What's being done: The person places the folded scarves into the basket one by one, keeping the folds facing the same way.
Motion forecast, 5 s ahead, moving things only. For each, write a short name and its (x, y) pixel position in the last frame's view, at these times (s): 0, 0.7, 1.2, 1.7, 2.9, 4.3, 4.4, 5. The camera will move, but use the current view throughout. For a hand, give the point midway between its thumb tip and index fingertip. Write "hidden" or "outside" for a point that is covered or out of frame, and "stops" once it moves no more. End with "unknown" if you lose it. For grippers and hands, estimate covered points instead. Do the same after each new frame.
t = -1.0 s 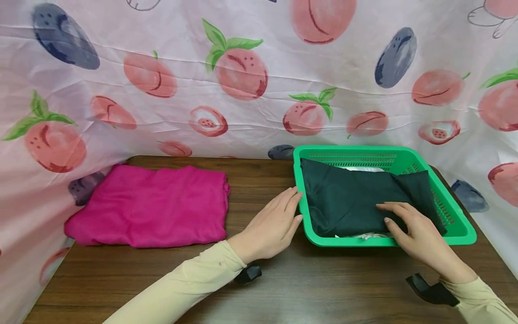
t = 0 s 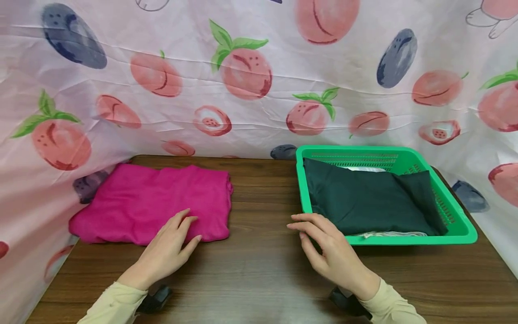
folded magenta scarf: (160, 203) (160, 203) (160, 203) (160, 205) (182, 223) (228, 256) stops
left hand: (191, 228) (163, 228) (139, 224) (121, 221) (147, 242) (198, 274) (197, 274) (161, 251)
right hand: (286, 231) (238, 241) (216, 239) (201, 238) (226, 241) (284, 276) (283, 276) (293, 255)

